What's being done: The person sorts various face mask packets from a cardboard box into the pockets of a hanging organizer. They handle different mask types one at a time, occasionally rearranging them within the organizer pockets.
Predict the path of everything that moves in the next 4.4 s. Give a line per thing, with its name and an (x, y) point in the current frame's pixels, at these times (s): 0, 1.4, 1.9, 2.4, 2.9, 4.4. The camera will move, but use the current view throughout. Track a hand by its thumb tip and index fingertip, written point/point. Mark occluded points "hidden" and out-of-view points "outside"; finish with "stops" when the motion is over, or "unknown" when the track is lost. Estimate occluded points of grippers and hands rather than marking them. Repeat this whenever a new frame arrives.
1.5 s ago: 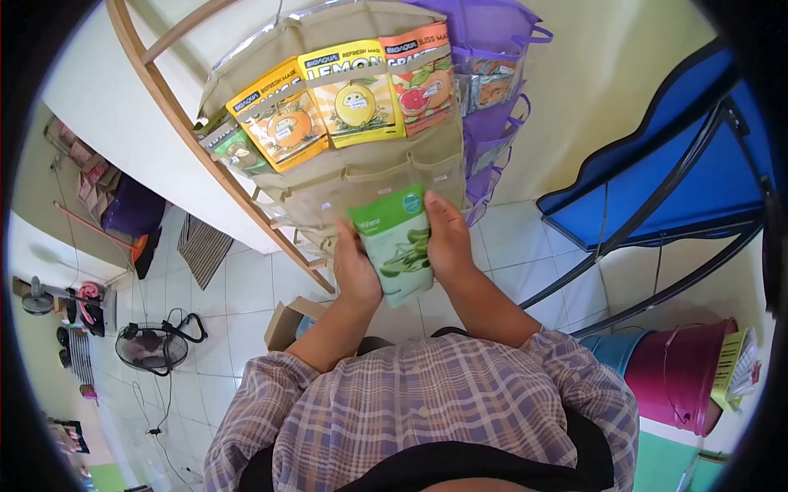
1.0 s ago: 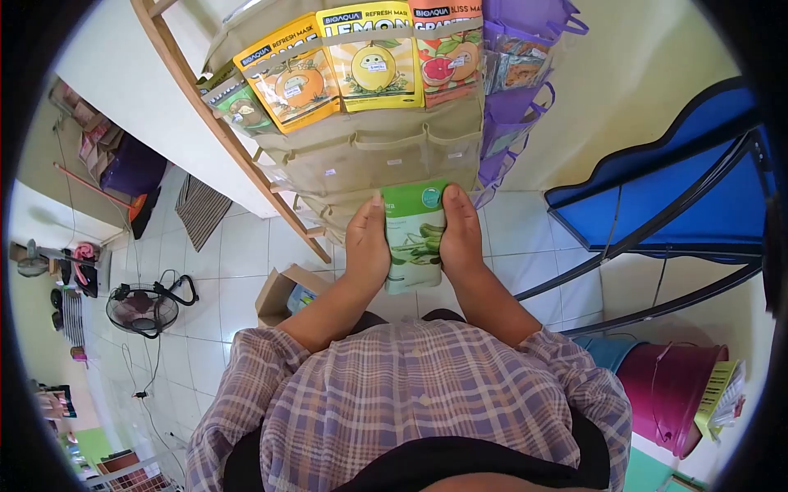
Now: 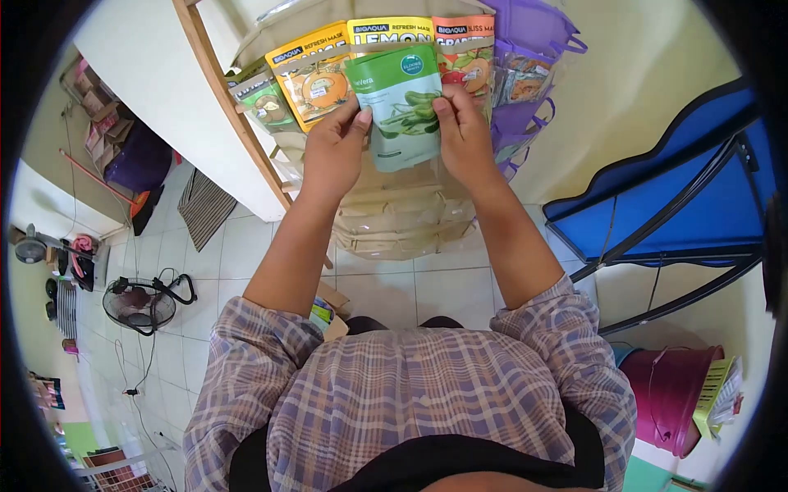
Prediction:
green aloe vera mask packet: (398, 108) (414, 119) (404, 121) (403, 144) (400, 152) (469, 130)
lime green avocado mask packet: (321, 309) (321, 309) (321, 309) (321, 309) (321, 309) (356, 314)
left hand: (369, 113)/(367, 94) (376, 136)/(380, 129) (373, 123)/(370, 121) (368, 130)/(363, 121) (364, 145)/(365, 133) (349, 340)/(345, 340)
right hand: (434, 99)/(433, 96) (445, 121)/(443, 108) (440, 114)/(443, 113) (432, 128)/(440, 119) (431, 133)/(437, 128) (367, 312)/(365, 298)

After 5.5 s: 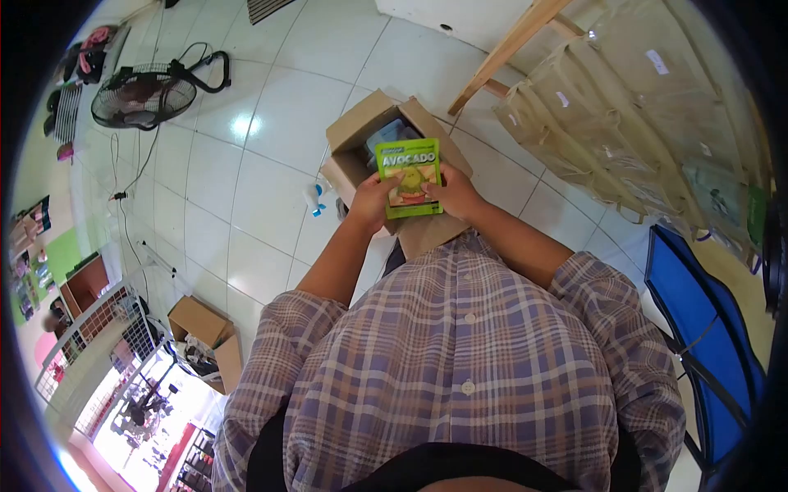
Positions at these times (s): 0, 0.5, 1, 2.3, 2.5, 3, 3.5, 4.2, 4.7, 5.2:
lime green avocado mask packet: (410, 178) (512, 183) (704, 408) (674, 394) (678, 392) (675, 364) (688, 380) hidden hidden hidden
left hand: (397, 174)/(403, 170) (471, 139)/(471, 132) (718, 265)/(697, 250) (643, 348)/(646, 326) (658, 341)/(650, 332) (641, 299)/(650, 288) (678, 329)/(686, 283) unknown
right hand: (420, 186)/(420, 176) (512, 134)/(494, 125) (677, 312)/(671, 283) (706, 364)/(700, 338) (704, 345)/(691, 329) (694, 327)/(677, 322) (694, 332)/(679, 330) unknown

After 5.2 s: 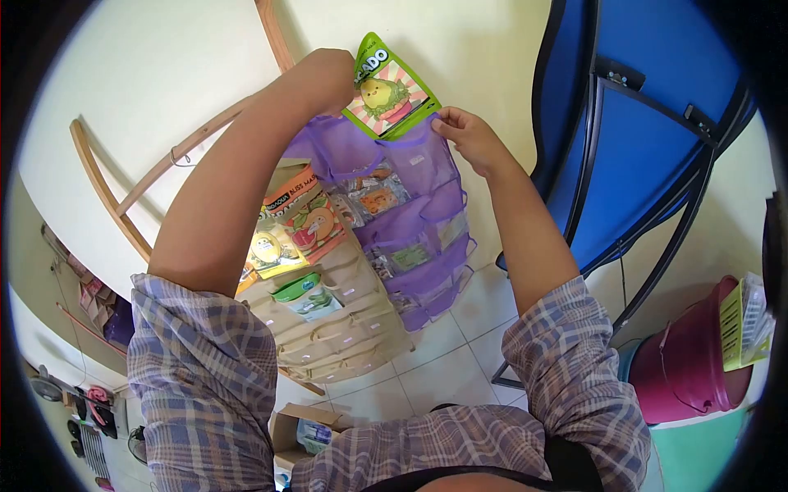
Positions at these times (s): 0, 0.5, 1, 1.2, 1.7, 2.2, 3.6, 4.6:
lime green avocado mask packet: (385, 93) (385, 95) (371, 92) (370, 93) (373, 99) (391, 109) (412, 151) (368, 166)
left hand: (349, 98)/(335, 88) (380, 91)/(363, 68) (416, 106)/(409, 107) (410, 103)/(406, 104) (402, 107)/(398, 109) (426, 111)/(425, 97) (403, 127)/(400, 119) (291, 370)/(287, 369)
right hand: (431, 121)/(423, 120) (430, 115)/(427, 113) (431, 117)/(425, 118) (434, 126)/(431, 119) (420, 125)/(410, 125) (427, 127)/(419, 131) (412, 141)/(415, 134) (375, 195)/(393, 176)

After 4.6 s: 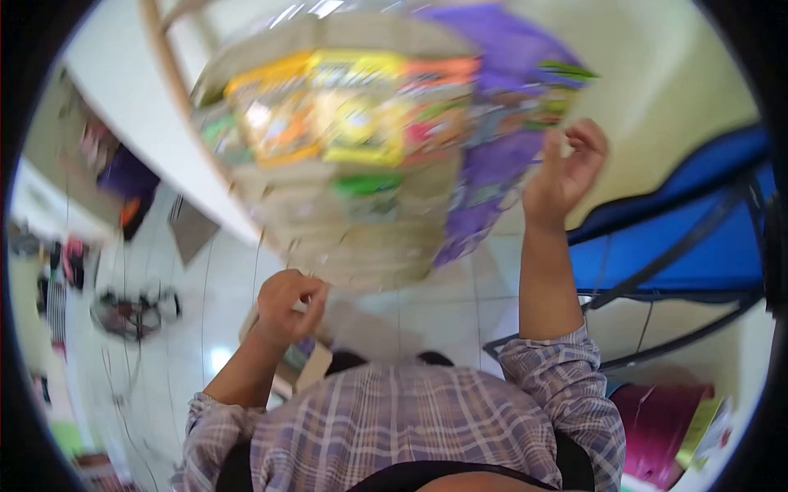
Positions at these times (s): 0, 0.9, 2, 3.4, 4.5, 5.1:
green cucumber mask packet: hidden (310, 346) (307, 351) (352, 319) (353, 147) (360, 106)
left hand: (326, 286)/(322, 283) (325, 382)/(325, 376) (310, 378)/(315, 380) (312, 350)/(315, 339) (319, 139)/(313, 144) (334, 109)/(338, 119)
right hand: (547, 130)/(575, 123) (330, 361)/(335, 348) (316, 330)/(312, 332) (357, 291)/(352, 294) (393, 139)/(392, 139) (399, 115)/(395, 102)

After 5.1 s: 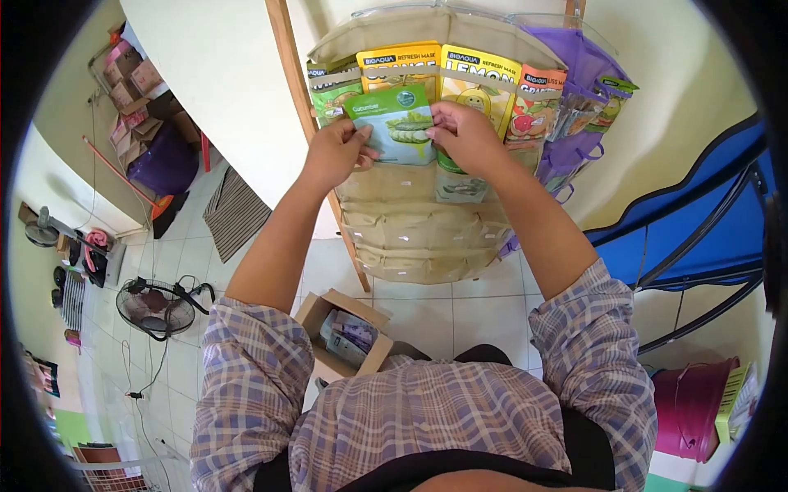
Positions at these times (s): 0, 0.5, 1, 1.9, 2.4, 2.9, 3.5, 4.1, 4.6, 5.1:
green cucumber mask packet: (393, 125) (392, 130) (395, 147) (392, 157) (381, 184) (392, 186) stops
blue blueberry mask packet: hidden hidden hidden hidden hidden hidden hidden hidden (354, 340) (368, 330)
left hand: (370, 128)/(373, 136) (367, 134)/(361, 144) (368, 150)/(358, 156) (370, 156)/(361, 152) (359, 175)/(358, 155) (361, 344)/(353, 342) (371, 350)/(357, 353) (370, 351)/(365, 349) (357, 348)/(359, 357) (371, 346)/(365, 352)
right hand: (425, 134)/(422, 122) (430, 137)/(440, 131) (433, 157)/(443, 136) (415, 153)/(427, 141) (419, 152)/(419, 143) (360, 339)/(358, 334) (381, 350)/(384, 344) (379, 350)/(376, 344) (389, 355)/(395, 343) (394, 342)/(378, 312)

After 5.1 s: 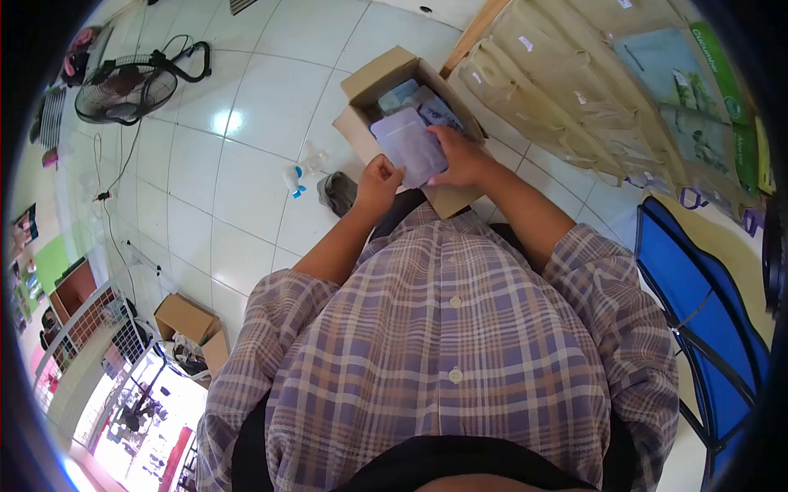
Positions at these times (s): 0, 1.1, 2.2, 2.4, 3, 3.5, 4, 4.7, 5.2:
blue blueberry mask packet: (409, 148) (409, 152) hidden hidden hidden hidden hidden outside hidden
left hand: (404, 171)/(394, 175) (392, 182)/(392, 164) unknown
right hand: (435, 178)/(431, 130) (420, 170)/(420, 159) unknown

